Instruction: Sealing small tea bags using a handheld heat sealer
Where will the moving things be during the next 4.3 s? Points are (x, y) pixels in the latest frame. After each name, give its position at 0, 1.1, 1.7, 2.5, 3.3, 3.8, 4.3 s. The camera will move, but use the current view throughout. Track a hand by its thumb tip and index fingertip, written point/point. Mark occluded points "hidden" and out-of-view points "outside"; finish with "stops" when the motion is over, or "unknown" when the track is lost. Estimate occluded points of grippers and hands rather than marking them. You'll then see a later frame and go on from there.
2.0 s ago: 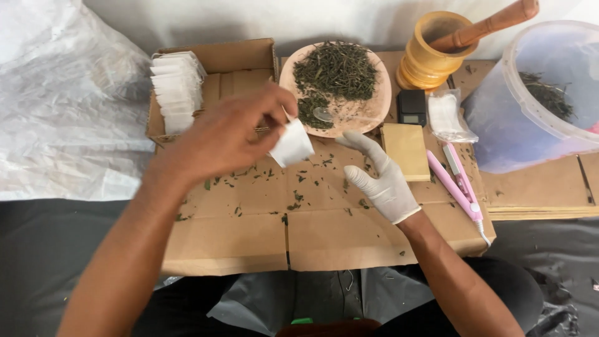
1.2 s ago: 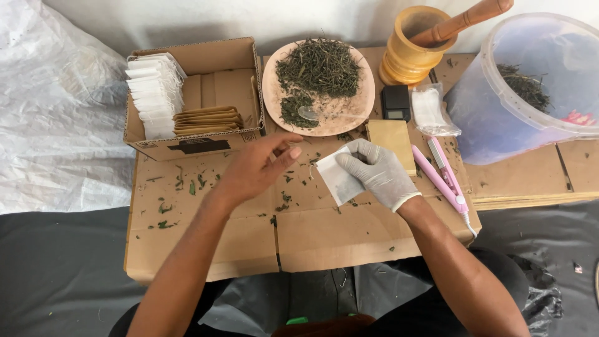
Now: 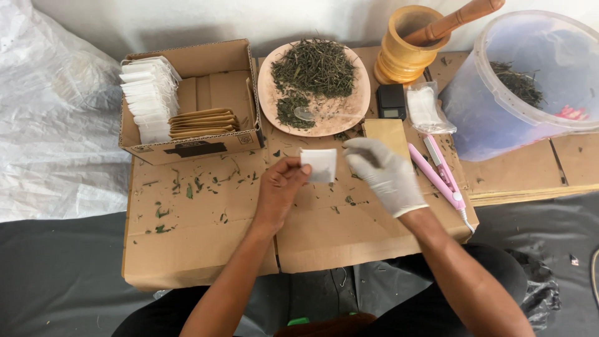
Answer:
white tea bag: (319, 166) (301, 167) (309, 175) (320, 185) (322, 187) (320, 188) (320, 192)
pink handheld heat sealer: (439, 174) (451, 168) (387, 179) (341, 177) (340, 178) (338, 182) (335, 186)
left hand: (310, 165)/(311, 161) (292, 168)/(286, 143) (298, 175)/(296, 146) (312, 186)/(313, 156) (314, 188)/(314, 156) (323, 195)/(318, 157) (321, 196)/(319, 166)
right hand: (347, 159)/(348, 144) (448, 180)/(459, 164) (388, 196)/(384, 177) (337, 191)/(341, 172) (338, 189)/(341, 175) (337, 193)/(338, 176) (338, 198)/(335, 176)

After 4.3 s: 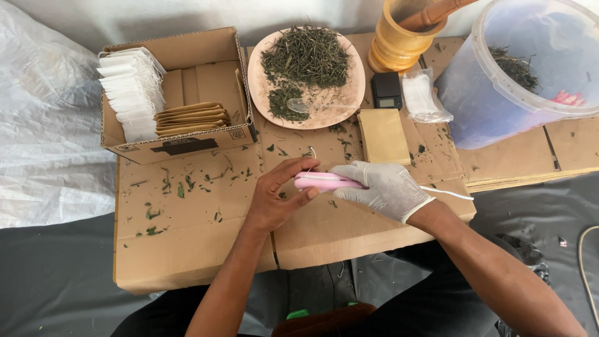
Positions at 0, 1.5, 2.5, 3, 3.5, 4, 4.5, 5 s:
white tea bag: (317, 188) (310, 179) stops
pink handheld heat sealer: (332, 182) (324, 170) (319, 166) stops
left hand: (319, 192)/(315, 162) (309, 179)/(309, 159) (302, 174)/(302, 154) (303, 174)/(303, 155) (302, 175)/(302, 155) (302, 176)/(302, 155) (306, 179)/(302, 151) (305, 172)/(294, 138)
right hand: (336, 193)/(331, 171) (326, 183)/(321, 162) (322, 181)/(318, 159) (323, 179)/(320, 159) (323, 181)/(320, 160) (321, 181)/(318, 160) (320, 180)/(320, 158) (318, 177)/(321, 154)

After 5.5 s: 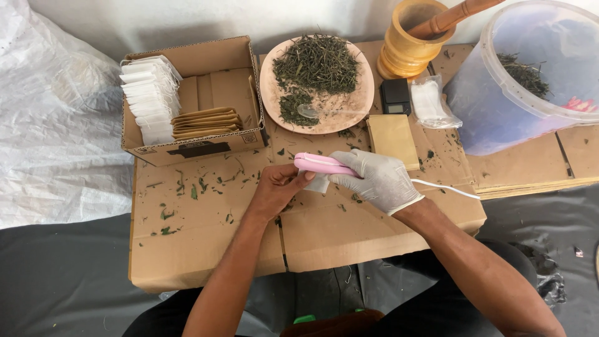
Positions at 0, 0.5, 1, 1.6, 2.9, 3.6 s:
right hand: (330, 180)/(332, 157) (331, 179)/(333, 159) (331, 179)/(333, 159) (325, 181)/(328, 161) (328, 177)/(328, 167) (333, 179)/(327, 170)

